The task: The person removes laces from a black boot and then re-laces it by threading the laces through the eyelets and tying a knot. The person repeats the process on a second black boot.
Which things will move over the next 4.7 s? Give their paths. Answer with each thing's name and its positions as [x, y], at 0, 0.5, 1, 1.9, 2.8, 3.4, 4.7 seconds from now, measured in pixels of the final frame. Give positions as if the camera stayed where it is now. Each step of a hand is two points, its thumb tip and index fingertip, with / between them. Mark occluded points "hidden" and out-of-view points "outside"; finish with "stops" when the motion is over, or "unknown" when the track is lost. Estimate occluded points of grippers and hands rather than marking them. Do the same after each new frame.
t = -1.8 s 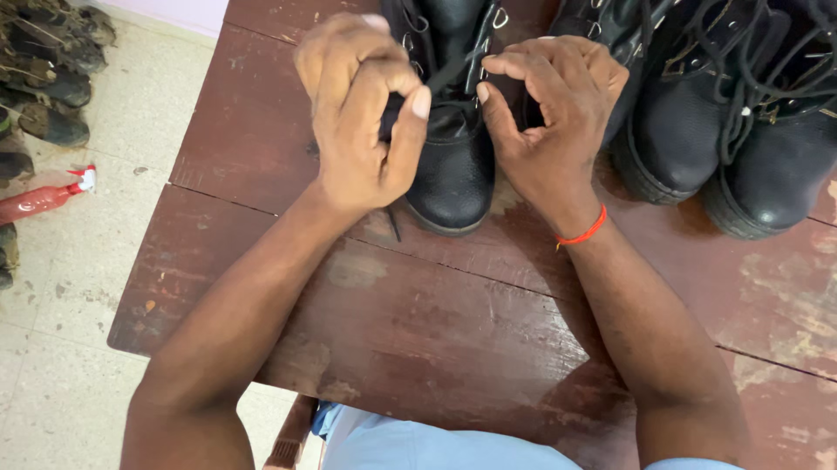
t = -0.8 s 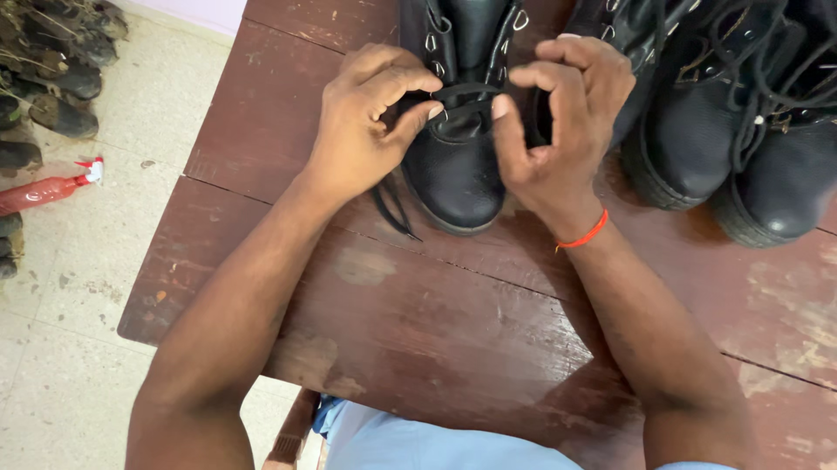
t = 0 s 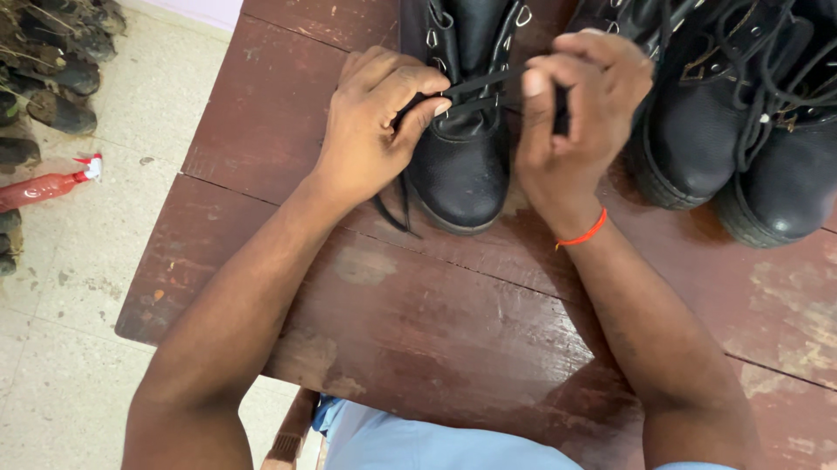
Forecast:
black boot lace: [484, 81] [490, 81] [473, 100] [479, 87] [476, 104] [479, 99] [482, 100]
left hand: [444, 102]/[439, 84] [443, 101]/[438, 82] [442, 102]/[438, 83] [445, 102]/[441, 83] [461, 130]/[461, 97] [462, 106]/[470, 84] [460, 107]/[473, 86]
right hand: [516, 71]/[528, 51] [519, 74]/[536, 58] [518, 78]/[532, 69] [517, 79]/[541, 44] [497, 120]/[498, 99] [505, 112]/[505, 95] [504, 114]/[506, 98]

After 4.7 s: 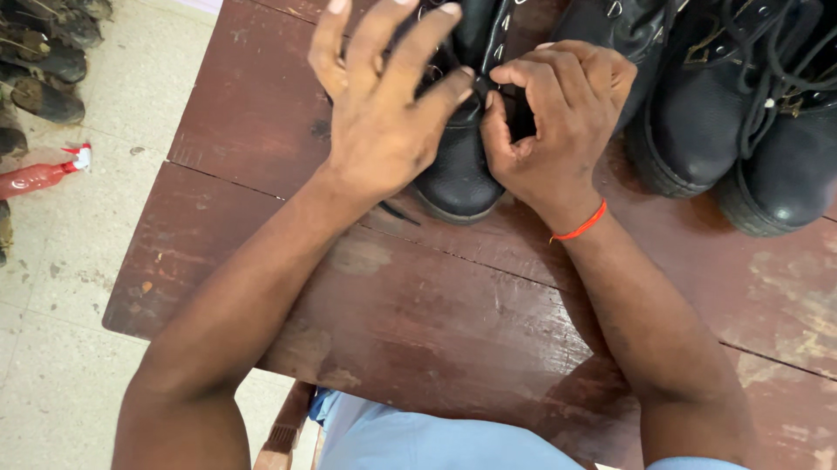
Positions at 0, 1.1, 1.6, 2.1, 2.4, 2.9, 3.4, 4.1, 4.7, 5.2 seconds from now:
black boot lace: [479, 86] [478, 82] [409, 217] [486, 80] [337, 85] [487, 82] [474, 77] [496, 169] [429, 117] [529, 82]
left hand: [456, 93]/[469, 72] [445, 93]/[457, 54] [455, 98]/[469, 65] [463, 88]/[470, 57] [466, 102]/[484, 55] [468, 90]/[470, 67] [456, 77]/[448, 65] [424, 114]/[413, 83] [422, 117]/[422, 95] [432, 111]/[422, 90]
right hand: [502, 101]/[504, 83] [499, 98]/[506, 82] [501, 100]/[507, 83] [507, 89]/[507, 74] [504, 91]/[510, 68] [503, 92]/[509, 66] [502, 90]/[510, 73] [492, 85]/[493, 59] [451, 109]/[449, 93] [641, 121]/[624, 66]

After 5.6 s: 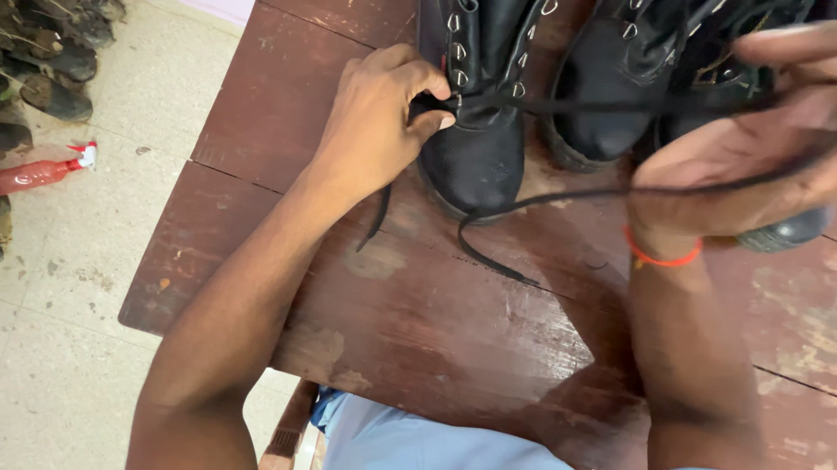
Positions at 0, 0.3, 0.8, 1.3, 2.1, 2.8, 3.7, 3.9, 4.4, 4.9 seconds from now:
black ankle boot: [481, 102] [475, 101] [472, 98] [470, 97] [474, 98] [474, 97] [472, 100] [474, 100] [472, 100] [472, 84]
black boot lace: [628, 107] [457, 247] [456, 246] [423, 108] [444, 64] [440, 71] [414, 80] [442, 87] [441, 97] [436, 55]
left hand: [448, 119]/[441, 96] [436, 127]/[432, 91] [419, 124]/[415, 90] [431, 52]/[433, 58] [410, 36]/[425, 38] [458, 101]/[440, 62] [393, 12]/[389, 12] [435, 110]/[427, 82] [443, 118]/[432, 83] [415, 38]/[411, 46]
right hand: [690, 83]/[683, 56] [487, 128]/[486, 100] [466, 113]/[468, 99] [461, 113]/[465, 95] [472, 126]/[481, 95] [462, 115]/[469, 92] [467, 115]/[469, 95] [466, 117]/[472, 96] [467, 115]/[469, 96] [457, 107]/[472, 68]

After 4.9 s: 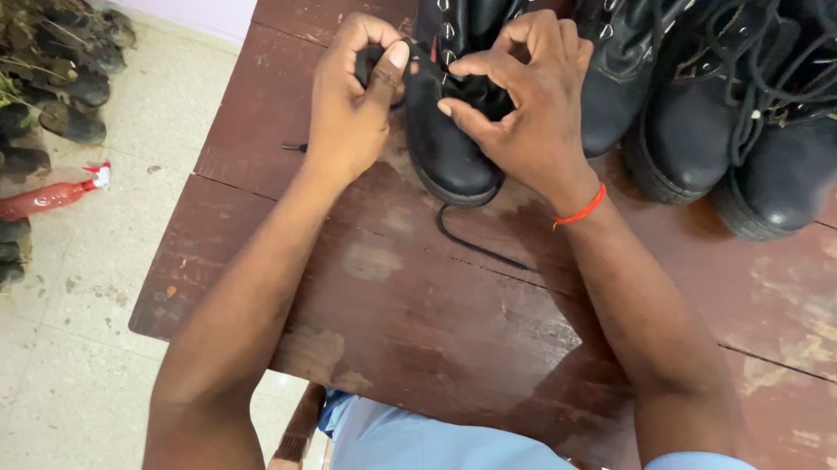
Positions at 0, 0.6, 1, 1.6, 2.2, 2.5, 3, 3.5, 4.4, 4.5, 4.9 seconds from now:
black boot lace: [425, 63] [424, 62] [395, 39] [406, 47] [419, 48] [447, 89] [473, 82] [501, 48] [491, 47] [492, 51] [516, 74]
left hand: [404, 47]/[401, 54] [445, 104]/[444, 66] [415, 54]/[413, 26] [432, 82]/[424, 35] [420, 36]/outside [427, 28]/[467, 92] [455, 82]/[454, 103] [478, 95]/[491, 80] [464, 78]/[482, 48] [463, 79]/[489, 40] [498, 57]/outside
right hand: [448, 111]/[460, 73] [443, 69]/[454, 50] [440, 78]/[451, 65] [440, 55]/[453, 53] [495, 73]/[482, 69] [518, 108]/[527, 39] [539, 47]/[526, 26] outside/[605, 3] [515, 106]/[512, 7] [482, 151]/[496, 0] [486, 132]/[487, 32]

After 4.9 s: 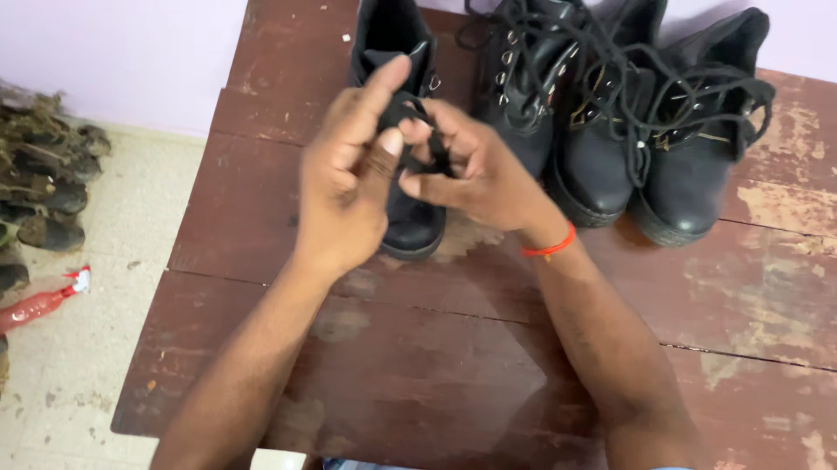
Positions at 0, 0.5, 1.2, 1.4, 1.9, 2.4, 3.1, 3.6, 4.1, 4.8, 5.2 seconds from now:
black ankle boot: [399, 117] [399, 117] [399, 117] [399, 117] [399, 117] [392, 107] [400, 77] [410, 70] [402, 77] [396, 73] [391, 71]
black boot lace: [429, 141] [420, 136] [385, 69] [376, 75] [377, 79] [392, 27] stops
black ankle boot: [526, 91] [526, 91] [526, 91] [526, 91] [526, 91] [526, 91] [518, 78] [531, 76] [517, 78] [516, 85] [502, 87]
left hand: [397, 136]/[393, 83] [399, 158]/[343, 35] [348, 86]/[355, 50] [357, 101]/[342, 49] [370, 107]/[336, 34] [416, 199]/[362, 151] [437, 181]/[367, 109] [433, 184]/[386, 113] [433, 186]/[387, 118] [406, 168]/[365, 111] [402, 167]/[364, 108]
right hand: [408, 192]/[394, 115] [443, 145]/[417, 112] [412, 81]/[407, 46] [409, 94]/[406, 52] [412, 103]/[423, 38] [417, 249]/[421, 182] [465, 201]/[485, 156] [467, 201]/[488, 154] [467, 201]/[490, 147] [465, 201]/[488, 150] [453, 210]/[477, 152]

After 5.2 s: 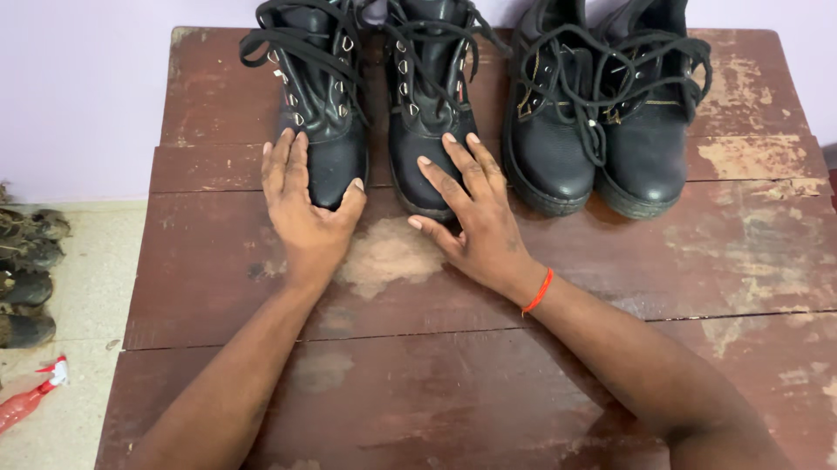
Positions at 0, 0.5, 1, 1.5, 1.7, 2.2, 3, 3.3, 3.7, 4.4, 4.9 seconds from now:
black ankle boot: [429, 91] [440, 96] [437, 96] [412, 94] [410, 94] [409, 94] [408, 101] stops
black low-cut shoe: [552, 104] [558, 107] [542, 103] [509, 100] [514, 103] stops
black low-cut shoe: [646, 104] [646, 104] [646, 104] [646, 104] [646, 104] [636, 119] [628, 164] [637, 154] [632, 159] [627, 159] [617, 161]
black shoelace: [654, 63] [654, 63] [654, 63] [654, 63] [654, 63] [654, 63] [654, 63] [654, 63] [654, 63] [600, 96] [568, 154]
left hand: [354, 188]/[301, 136] [431, 246]/[454, 204] [420, 236]/[444, 201] [412, 223]/[420, 185] [408, 223]/[416, 185] [407, 228]/[409, 190] [424, 230]/[422, 197] [538, 246]/[547, 211] [653, 137]/[655, 85] [595, 79]/[595, 79] [583, 121]/[582, 111]
right hand: [413, 223]/[422, 161] [521, 210]/[543, 154] [504, 212]/[525, 156] [470, 216]/[487, 157] [491, 220]/[513, 167] [585, 201]/[628, 146] [571, 259]/[605, 214] [571, 245]/[613, 196] [711, 143]/[706, 115] [642, 172]/[681, 136] [625, 178]/[645, 157]

